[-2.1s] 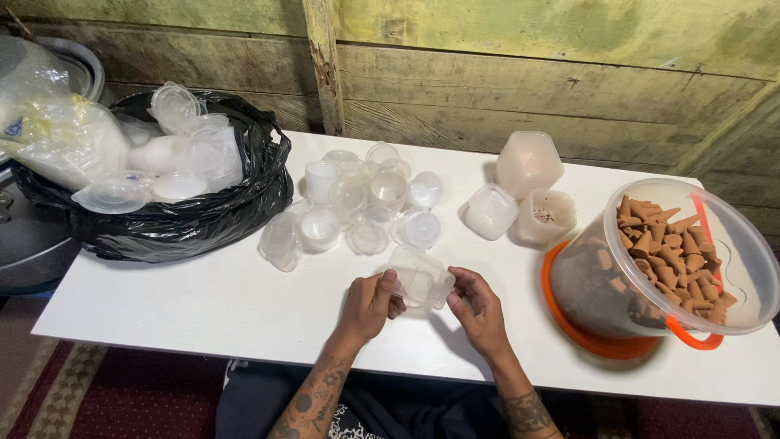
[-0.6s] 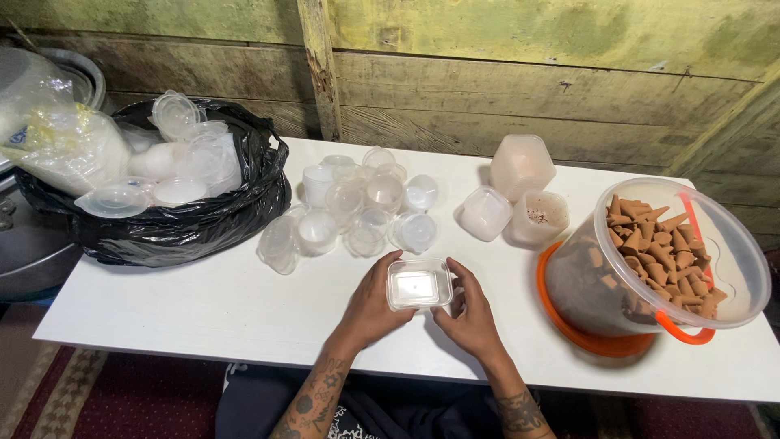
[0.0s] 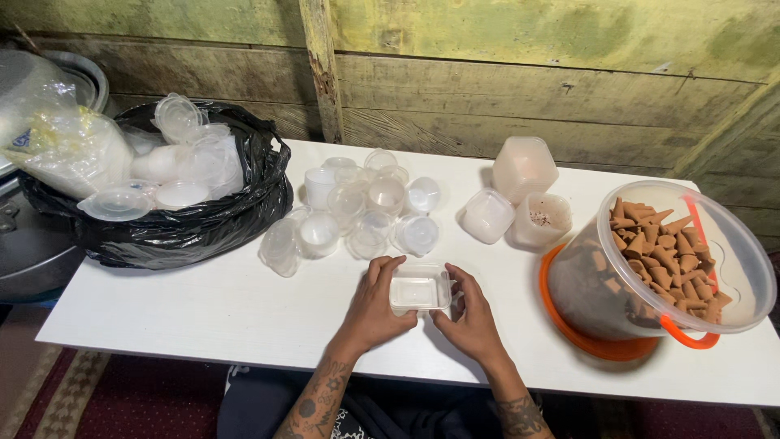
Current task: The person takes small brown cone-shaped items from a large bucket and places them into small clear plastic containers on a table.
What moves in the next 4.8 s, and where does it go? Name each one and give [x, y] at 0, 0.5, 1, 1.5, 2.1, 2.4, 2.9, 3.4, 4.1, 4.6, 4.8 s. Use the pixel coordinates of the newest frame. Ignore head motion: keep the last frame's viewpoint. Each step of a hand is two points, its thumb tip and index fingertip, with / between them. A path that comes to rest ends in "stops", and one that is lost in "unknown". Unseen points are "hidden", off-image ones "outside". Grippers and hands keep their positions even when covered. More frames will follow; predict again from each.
small brown cone: hidden hidden hidden hidden hidden hidden [608, 232] [428, 282] [422, 274] [427, 277] [427, 279]
left hand: [413, 318]/[404, 261] [406, 280]/[398, 257] [569, 252]/[575, 249] [641, 249]/[627, 239] [655, 242]/[621, 224] [661, 236]/[623, 230] [588, 242]/[578, 231] [422, 292]/[419, 281] [409, 303]/[399, 268] [418, 313]/[399, 265] [417, 312]/[398, 264]
right hand: [434, 314]/[448, 268] [487, 301]/[493, 272] [669, 276]/[668, 270] [690, 234]/[669, 221] [658, 232]/[645, 225] [659, 231]/[648, 225] [630, 231]/[629, 220] [442, 282]/[441, 275] [433, 274]/[435, 270] [442, 271]/[442, 273] [440, 273]/[441, 274]

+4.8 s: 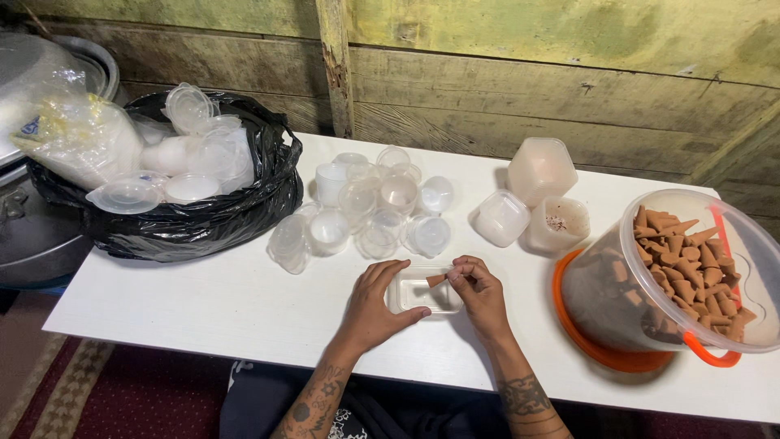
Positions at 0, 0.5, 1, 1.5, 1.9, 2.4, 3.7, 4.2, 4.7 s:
small brown cone: [436, 279] [435, 281] [434, 281] [426, 281] [415, 282] stops
left hand: [426, 312]/[408, 263] [427, 312]/[408, 263] [426, 315]/[409, 264] [430, 318]/[411, 264] [429, 319]/[402, 254] [430, 320]/[402, 254] [428, 318]/[406, 262] [432, 323]/[419, 275] [431, 318]/[421, 272]
right hand: [450, 273]/[450, 274] [446, 273]/[445, 271] [445, 273]/[446, 270] [430, 278]/[432, 272] [419, 278]/[419, 275] [422, 285]/[420, 279] [465, 278]/[457, 270] stops

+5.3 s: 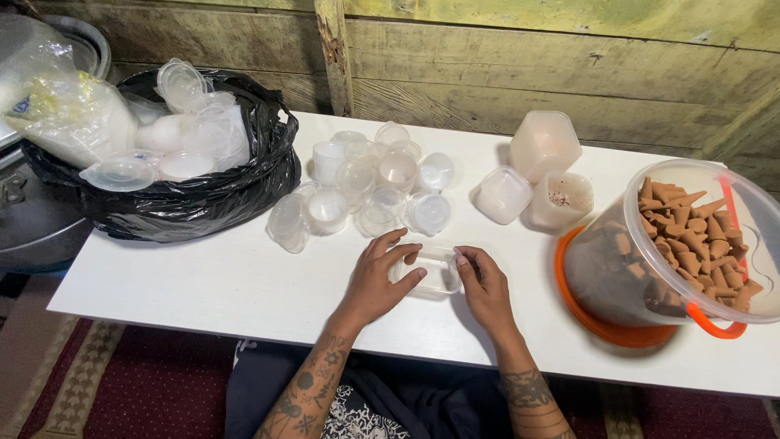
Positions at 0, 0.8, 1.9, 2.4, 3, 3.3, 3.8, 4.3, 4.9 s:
left hand: [423, 273]/[419, 248] [411, 259]/[415, 254] [410, 257]/[413, 252] [439, 241]/[442, 235] [674, 230]/[679, 223] [678, 228]/[675, 223] [674, 236]/[668, 226] [602, 235]/[604, 217] [413, 266]/[412, 238]
right hand: [461, 256]/[455, 249] [460, 258]/[452, 250] [460, 258]/[453, 251] [494, 267]/[496, 251] [735, 243]/[735, 241] [714, 258]/[714, 252] [710, 251]/[700, 264] [727, 239]/[730, 244] [443, 271]/[443, 267]

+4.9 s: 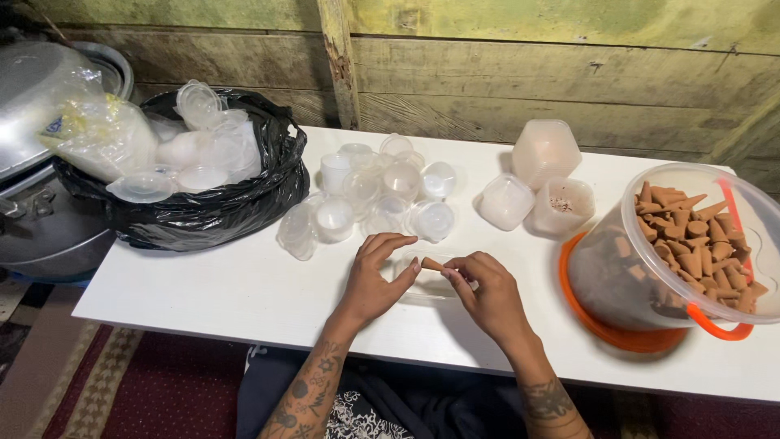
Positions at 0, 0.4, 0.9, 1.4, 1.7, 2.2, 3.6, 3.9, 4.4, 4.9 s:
small brown cone: [433, 265] [439, 265] [438, 270] [438, 269] [439, 269] [437, 271] [438, 270] [436, 271] [441, 268] [453, 269]
left hand: [418, 267]/[417, 241] [427, 275]/[431, 262] [430, 279]/[423, 271] [432, 282]/[429, 266] [435, 284]/[429, 267] [428, 280]/[426, 274] [430, 283]/[425, 272] [428, 281]/[424, 269] [430, 285]/[424, 256] [430, 287]/[424, 255]
right hand: [447, 272]/[447, 269] [453, 270]/[453, 268] [449, 270]/[449, 266] [452, 265]/[450, 262] [453, 264]/[451, 262] [449, 271]/[451, 269] [453, 272]/[452, 273] [451, 271]/[449, 266] [448, 274]/[450, 270] [469, 264]/[462, 285]

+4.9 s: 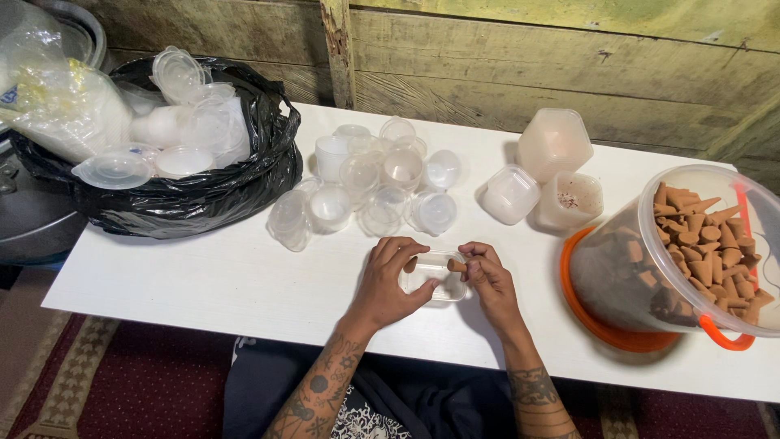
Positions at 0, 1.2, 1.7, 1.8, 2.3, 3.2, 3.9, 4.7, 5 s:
small brown cone: [456, 266] [444, 264] [432, 271] [429, 268] stops
left hand: [433, 285]/[428, 252] [436, 289]/[429, 251] [436, 297]/[431, 253] [437, 298]/[431, 253] [440, 300]/[433, 251] [443, 312]/[426, 240] [434, 278]/[423, 245] [410, 253]/[415, 255] [405, 245]/[404, 240]
right hand: [473, 261]/[464, 283] [445, 276]/[451, 263] [438, 276]/[445, 275] [431, 271]/[442, 272] [425, 273]/[434, 268] [471, 250]/[466, 251] [468, 254]/[463, 254] [467, 258]/[462, 259] [497, 251]/[493, 245]

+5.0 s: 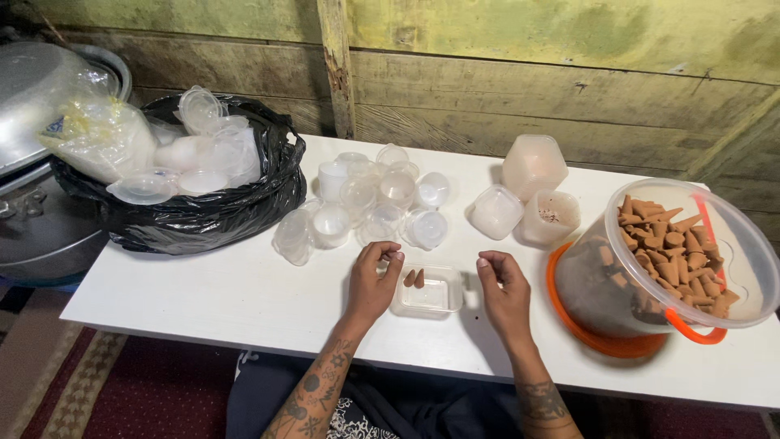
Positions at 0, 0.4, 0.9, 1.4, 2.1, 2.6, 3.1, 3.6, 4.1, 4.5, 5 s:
small brown cone: [409, 278] [409, 278] [409, 278] [409, 278] [409, 278] [409, 278] hidden hidden hidden hidden [401, 293]
small brown cone: [419, 278] [419, 278] [419, 278] [419, 278] [419, 278] [419, 278] hidden hidden hidden hidden [411, 293]
small brown cone: hidden hidden hidden hidden [499, 263] [440, 275] [431, 272] [420, 281] [420, 286] [420, 291] [421, 296]
left hand: [399, 255]/[399, 251] [549, 234]/[548, 217] [645, 210]/[646, 211] [632, 212]/[632, 216] [469, 264]/[472, 243] [424, 292]/[421, 276] [419, 281]/[415, 278] [414, 283]/[412, 270] [424, 281]/[426, 272] [427, 282]/[426, 276] [418, 314]/[412, 255]
right hand: [484, 261]/[481, 255] [628, 234]/[632, 222] [704, 240]/[696, 230] [685, 248]/[686, 235] [511, 267]/[513, 255] [448, 278]/[450, 271] [454, 278]/[452, 266] [455, 274]/[455, 262] [443, 281]/[449, 267] [443, 283]/[450, 265] [434, 284]/[433, 271]

